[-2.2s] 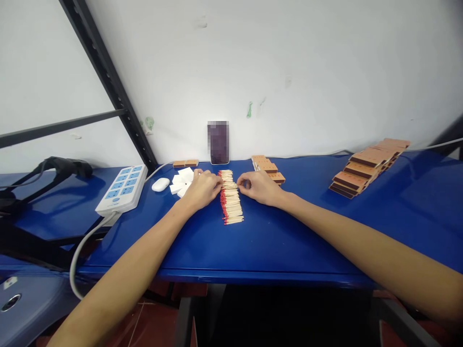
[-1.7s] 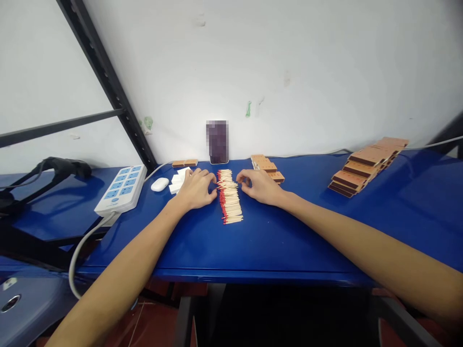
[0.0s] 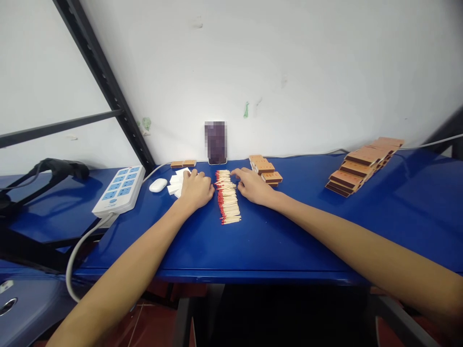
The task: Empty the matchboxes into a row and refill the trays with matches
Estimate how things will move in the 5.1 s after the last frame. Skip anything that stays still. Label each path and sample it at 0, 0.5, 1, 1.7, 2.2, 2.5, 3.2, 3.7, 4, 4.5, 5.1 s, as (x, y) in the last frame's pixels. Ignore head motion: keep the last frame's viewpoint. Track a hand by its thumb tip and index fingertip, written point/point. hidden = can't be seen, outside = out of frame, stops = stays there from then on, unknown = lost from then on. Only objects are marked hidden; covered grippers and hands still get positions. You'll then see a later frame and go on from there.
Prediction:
orange matchbox sleeve: (347, 176) (347, 176) (347, 176) (347, 176) (347, 176) (347, 176) (347, 176) (347, 176) (347, 176) (349, 169) (307, 175)
left hand: (212, 183)/(208, 187) (216, 182)/(213, 188) (215, 181)/(212, 186) (217, 180)/(212, 183) (215, 180)/(218, 180) (219, 179)/(219, 180) (217, 180)/(222, 180) (216, 180)/(222, 179) (215, 178)/(220, 176) (214, 179)/(220, 177) (227, 181)/(234, 174)
right hand: (242, 182)/(231, 176) (237, 180)/(230, 176) (238, 180)/(230, 177) (237, 179)/(231, 177) (234, 178)/(230, 179) (234, 177)/(230, 178) (232, 176)/(230, 179) (240, 170)/(232, 168) (326, 138)/(323, 131) (345, 175)/(343, 171) (322, 186)/(305, 179)

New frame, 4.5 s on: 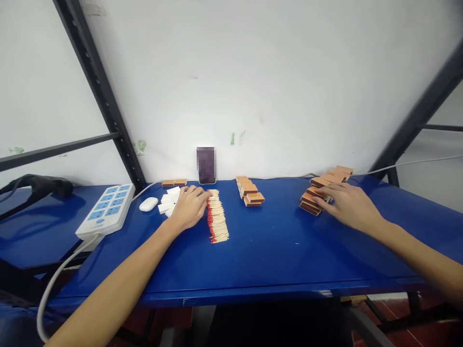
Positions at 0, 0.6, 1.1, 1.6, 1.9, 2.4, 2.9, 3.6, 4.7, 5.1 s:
orange matchbox sleeve: (317, 193) (281, 199) (221, 200) (217, 193) (215, 194) (220, 201) (226, 206) (255, 189) (254, 196) (254, 196)
white matchbox tray: hidden hidden hidden hidden hidden (212, 202) (214, 206) (215, 205) (180, 194) hidden
left hand: (205, 199)/(211, 197) (218, 201)/(224, 195) (226, 206)/(227, 194) (218, 200)/(218, 184) (215, 201)/(216, 186) (213, 202)/(212, 201) (213, 209)/(214, 204) (211, 207)/(212, 202) (184, 191)/(184, 194) (202, 206)/(204, 201)
right hand: (315, 197)/(314, 194) (295, 208)/(282, 201) (235, 203)/(222, 199) (224, 194)/(218, 180) (219, 187)/(219, 190) (224, 203)/(225, 200) (231, 210)/(224, 202) (259, 191)/(259, 187) (264, 197)/(261, 190) (313, 208)/(305, 202)

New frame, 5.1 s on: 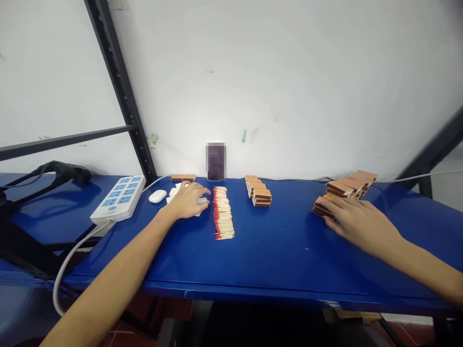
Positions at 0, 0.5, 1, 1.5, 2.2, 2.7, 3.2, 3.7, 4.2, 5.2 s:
orange matchbox sleeve: (328, 201) (317, 204) (256, 201) (264, 202) (225, 183) (226, 189) (235, 191) (257, 180) stops
white matchbox tray: hidden (303, 204) (251, 194) hidden hidden (217, 188) (222, 194) (223, 193) (199, 187) (202, 192)
left hand: (209, 201)/(210, 196) (207, 199)/(204, 202) (216, 192)/(218, 191) (217, 194)/(220, 193) (221, 184)/(221, 179) (220, 190)/(222, 188) (218, 196)/(220, 194) (219, 194)/(222, 191) (199, 187)/(202, 179) (206, 194)/(208, 190)
right hand: (326, 213)/(318, 206) (320, 210)/(307, 196) (260, 204)/(252, 196) (265, 203)/(266, 198) (221, 185)/(224, 182) (226, 195)/(225, 190) (239, 197)/(237, 193) (260, 180)/(256, 177) (266, 173)/(259, 169) (291, 195)/(288, 195)

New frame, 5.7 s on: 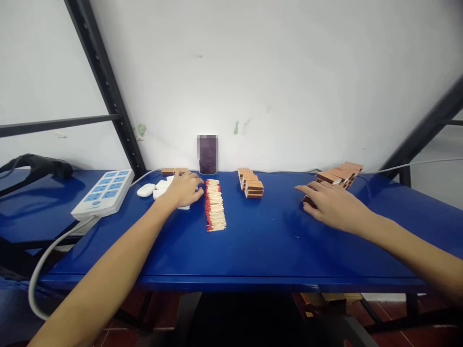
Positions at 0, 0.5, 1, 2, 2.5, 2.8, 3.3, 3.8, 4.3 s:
orange matchbox sleeve: hidden (313, 198) (310, 199) (244, 185) (242, 191) (243, 191) (243, 193) (240, 191) (232, 193)
left hand: (200, 188)/(203, 186) (199, 190)/(202, 187) (202, 194)/(207, 185) (204, 189)/(207, 180) (200, 196)/(201, 191) (202, 198)/(203, 193) (198, 209)/(203, 200) (198, 203)/(204, 193) (222, 193)/(227, 186)
right hand: (304, 200)/(296, 189) (310, 206)/(302, 199) (309, 203)/(300, 199) (244, 187)/(235, 187) (242, 193)/(233, 191) (242, 193)/(234, 192) (241, 195)/(234, 193) (238, 194)/(230, 190) (233, 199)/(223, 195)

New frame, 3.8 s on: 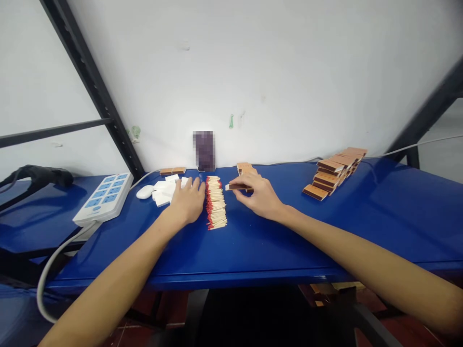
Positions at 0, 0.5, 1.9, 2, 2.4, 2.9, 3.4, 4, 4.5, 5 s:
orange matchbox sleeve: (238, 186) (230, 189) (224, 199) (222, 203) (232, 203) (255, 166) (251, 169) stops
orange matchbox sleeve: (331, 166) (331, 166) (331, 166) (331, 166) (331, 166) (331, 166) (331, 166) (329, 164) (328, 162) (255, 173)
white matchbox tray: (227, 187) hidden (213, 199) (211, 202) (215, 205) (217, 205) (216, 202) (217, 202) (200, 183) (185, 182)
left hand: (197, 201)/(203, 191) (220, 189)/(225, 182) (214, 205)/(213, 198) (214, 208)/(211, 200) (212, 212)/(209, 203) (212, 211)/(210, 203) (213, 210)/(209, 200) (213, 210)/(211, 199) (198, 190)/(204, 178) (188, 181)/(184, 175)
right hand: (237, 189)/(229, 186) (232, 194)/(221, 191) (231, 207)/(226, 199) (230, 211)/(224, 202) (241, 209)/(231, 203) (260, 172)/(256, 166) (275, 158)/(265, 152) (315, 169)/(310, 158) (311, 160)/(305, 151) (247, 177)/(245, 170)

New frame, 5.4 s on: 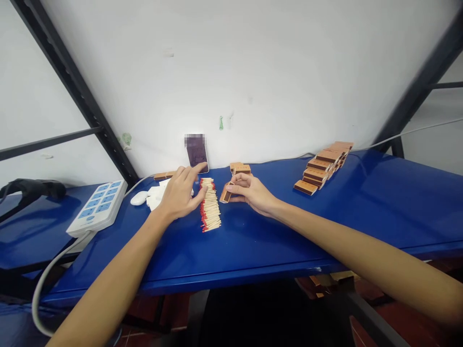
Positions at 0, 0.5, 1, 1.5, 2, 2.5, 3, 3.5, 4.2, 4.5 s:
orange matchbox sleeve: (227, 192) (232, 189) (228, 193) (225, 198) (226, 198) (220, 231) (244, 218) (248, 194) stops
white matchbox tray: hidden (224, 190) (224, 199) (218, 211) (213, 221) (207, 234) (211, 229) (211, 226) (183, 212) (165, 220)
left hand: (206, 186)/(207, 165) (196, 181)/(201, 178) (217, 202)/(222, 175) (223, 204)/(236, 186) (225, 209)/(233, 186) (209, 239)/(207, 226) (204, 238)/(204, 225) (204, 235)/(204, 221) (177, 222)/(175, 211) (177, 234)/(175, 208)
right hand: (226, 187)/(233, 186) (231, 178)/(229, 182) (227, 183)/(227, 186) (225, 192)/(222, 188) (226, 195)/(221, 192) (221, 242)/(212, 227) (246, 228)/(239, 217) (251, 196)/(251, 195) (297, 198)/(294, 194) (296, 192)/(293, 188)

